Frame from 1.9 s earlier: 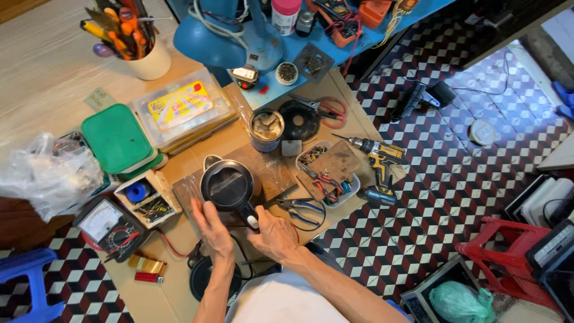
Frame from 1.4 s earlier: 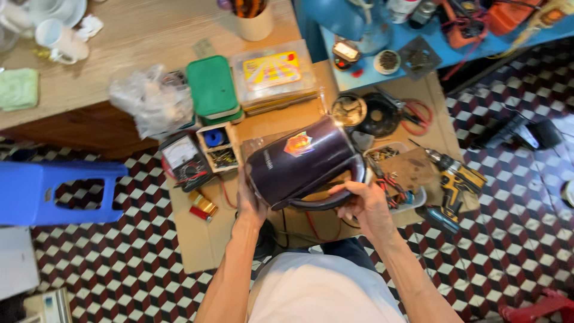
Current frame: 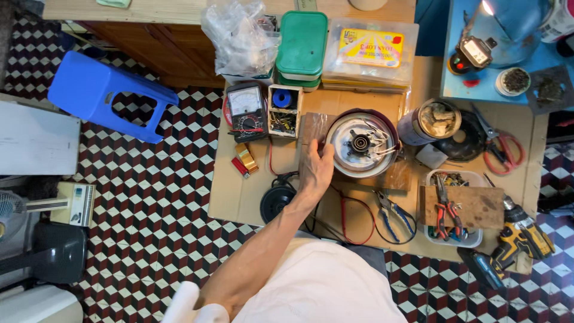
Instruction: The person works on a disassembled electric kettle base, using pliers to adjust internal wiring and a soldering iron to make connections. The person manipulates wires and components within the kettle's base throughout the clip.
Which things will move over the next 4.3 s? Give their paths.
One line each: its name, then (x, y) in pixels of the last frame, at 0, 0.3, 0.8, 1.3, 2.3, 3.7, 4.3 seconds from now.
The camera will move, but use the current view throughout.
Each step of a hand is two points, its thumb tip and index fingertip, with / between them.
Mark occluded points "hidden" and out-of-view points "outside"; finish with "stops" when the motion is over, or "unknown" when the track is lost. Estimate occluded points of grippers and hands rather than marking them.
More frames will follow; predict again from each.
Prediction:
dark purple electric kettle: (361, 144) (374, 148) (366, 144) (375, 150) (380, 161) (394, 162) (390, 165)
red-handled needle-nose pliers: (445, 208) (445, 208) (445, 208) (445, 208) hidden (452, 203) (433, 223)
left hand: (328, 141)/(325, 139) (358, 171)/(336, 153) (345, 157)/(336, 153) (362, 170)/(353, 166) (375, 181)/(363, 170) (373, 174)/(367, 147) (387, 200)/(372, 132)
right hand: (387, 200)/(385, 187) (369, 203)/(373, 187) (390, 207)/(397, 184) (458, 172)/(467, 148) (415, 163)/(412, 140) (439, 215)/(454, 204) (426, 229)/(412, 230)

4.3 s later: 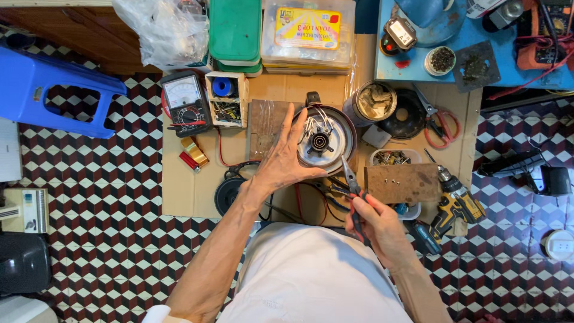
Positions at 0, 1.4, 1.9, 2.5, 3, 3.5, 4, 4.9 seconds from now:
red-handled needle-nose pliers: (355, 196) (334, 186) (332, 182) (342, 181) (356, 154) (344, 159) (385, 130) (364, 152)
left hand: (322, 176)/(303, 108) (324, 165)/(294, 111) (323, 164)/(295, 110) (321, 168)/(300, 111) (321, 169)/(305, 112) (318, 168)/(305, 105) (317, 160)/(310, 154) (314, 151)/(311, 145)
right hand: (358, 201)/(348, 202) (338, 184)/(324, 188) (330, 184)/(322, 195) (340, 187)/(339, 201) (355, 163)/(376, 171) (368, 165)/(362, 151) (369, 142)/(368, 148) (354, 156)/(350, 163)

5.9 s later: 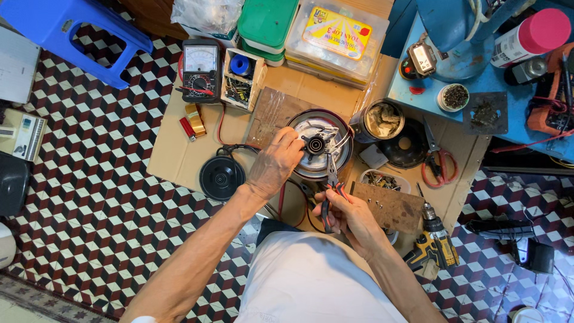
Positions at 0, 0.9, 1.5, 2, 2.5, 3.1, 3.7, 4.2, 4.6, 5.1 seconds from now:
red-handled needle-nose pliers: (333, 187) (323, 183) (331, 178) (347, 179) (354, 171) (355, 180) (420, 177) (383, 138) (393, 136) (372, 124)
open tin can of soldering flux: (379, 121) (379, 121) (379, 121) (379, 121) (379, 121) (379, 121) (379, 121) (386, 129) (386, 128) (379, 108)
left hand: (301, 156)/(302, 146) (300, 153)/(298, 148) (300, 152)/(298, 147) (300, 153)/(297, 149) (296, 152)/(294, 147) (297, 148)/(294, 143) (294, 147)/(292, 140) (296, 144)/(295, 138) (296, 143)/(294, 138) (300, 155)/(296, 150)
right hand: (332, 191)/(319, 199) (325, 184)/(309, 193) (331, 182)/(323, 195) (346, 180)/(345, 196) (352, 172)/(361, 184) (354, 187)/(357, 202) (406, 187)/(403, 192) (384, 150)/(391, 139) (388, 145)/(398, 135) (385, 141)/(385, 130)

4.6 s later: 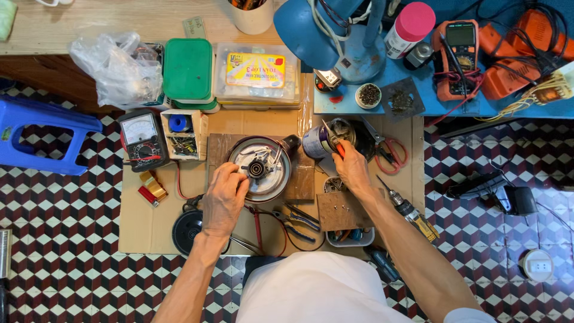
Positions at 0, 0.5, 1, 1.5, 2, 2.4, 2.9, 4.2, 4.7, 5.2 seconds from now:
dark purple electric kettle: (259, 169) (261, 175) (263, 170) (261, 174) (263, 175) (263, 175) (262, 179) (257, 175) (257, 175) (262, 181)
red-handled needle-nose pliers: (335, 144) (314, 138) (324, 133) (303, 204) (299, 200) (299, 198) (294, 197) (288, 140) (301, 169) (313, 192)
open tin can of soldering flux: (328, 138) (316, 122) stops
left hand: (246, 181)/(242, 177) (253, 190)/(248, 187) (251, 185)/(247, 181) (249, 188)/(246, 181) (251, 190)/(246, 183) (250, 190)/(246, 181) (249, 194)/(245, 188) (238, 179)/(240, 173) (240, 190)/(223, 175) (259, 200)/(232, 182)
right hand: (334, 153)/(339, 141) (330, 150)/(327, 141) (332, 144)/(325, 130) (301, 217)/(299, 222) (297, 212)/(297, 221) (299, 207)/(296, 213) (294, 201)/(289, 209) (286, 155)/(297, 157) (288, 183)/(293, 180) (299, 199)/(300, 204)

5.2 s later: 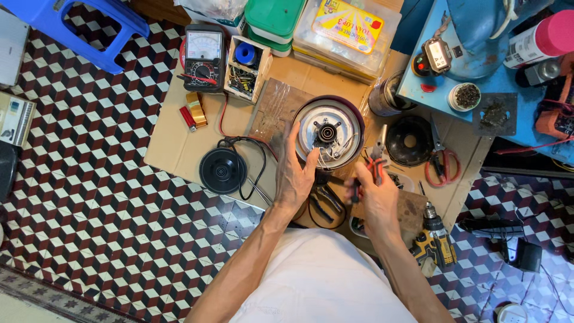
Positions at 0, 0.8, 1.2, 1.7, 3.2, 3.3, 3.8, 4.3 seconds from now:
dark purple electric kettle: (328, 133) (331, 138) (336, 138) stops
red-handled needle-nose pliers: (375, 163) (350, 190) stops
left hand: (317, 151)/(297, 122) (312, 152)/(303, 115) (317, 155)/(308, 118) (320, 159)/(308, 123) (312, 156)/(308, 127) stops
right hand: (358, 165)/(354, 170) (350, 194)/(337, 205) (349, 191)/(336, 201) (348, 198)/(336, 207) stops

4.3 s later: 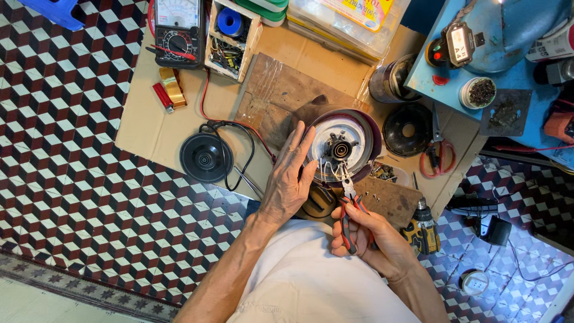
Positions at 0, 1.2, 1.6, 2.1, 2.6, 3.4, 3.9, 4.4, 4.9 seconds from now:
dark purple electric kettle: (343, 147) (340, 146) (344, 156) (342, 143) (335, 133) (333, 136) (336, 134) stops
red-handled needle-nose pliers: (351, 200) (354, 199) (361, 208) (370, 197) (348, 187) (354, 190) (389, 192) (403, 201) hidden
left hand: (314, 163)/(310, 129) (311, 161)/(307, 128) (309, 155)/(321, 125) (308, 149)/(310, 117) (305, 144)/(298, 111) (306, 147)/(296, 113) (306, 145)/(300, 110) (309, 157)/(279, 116) (328, 187)/(289, 158)
right hand: (353, 206)/(338, 215) (357, 202)/(347, 217) (357, 210)/(355, 227) (366, 196)/(367, 213) (351, 189)/(338, 202) (354, 190)/(344, 207) (390, 203)/(386, 216) (394, 207)/(409, 211) (393, 189)/(400, 184)

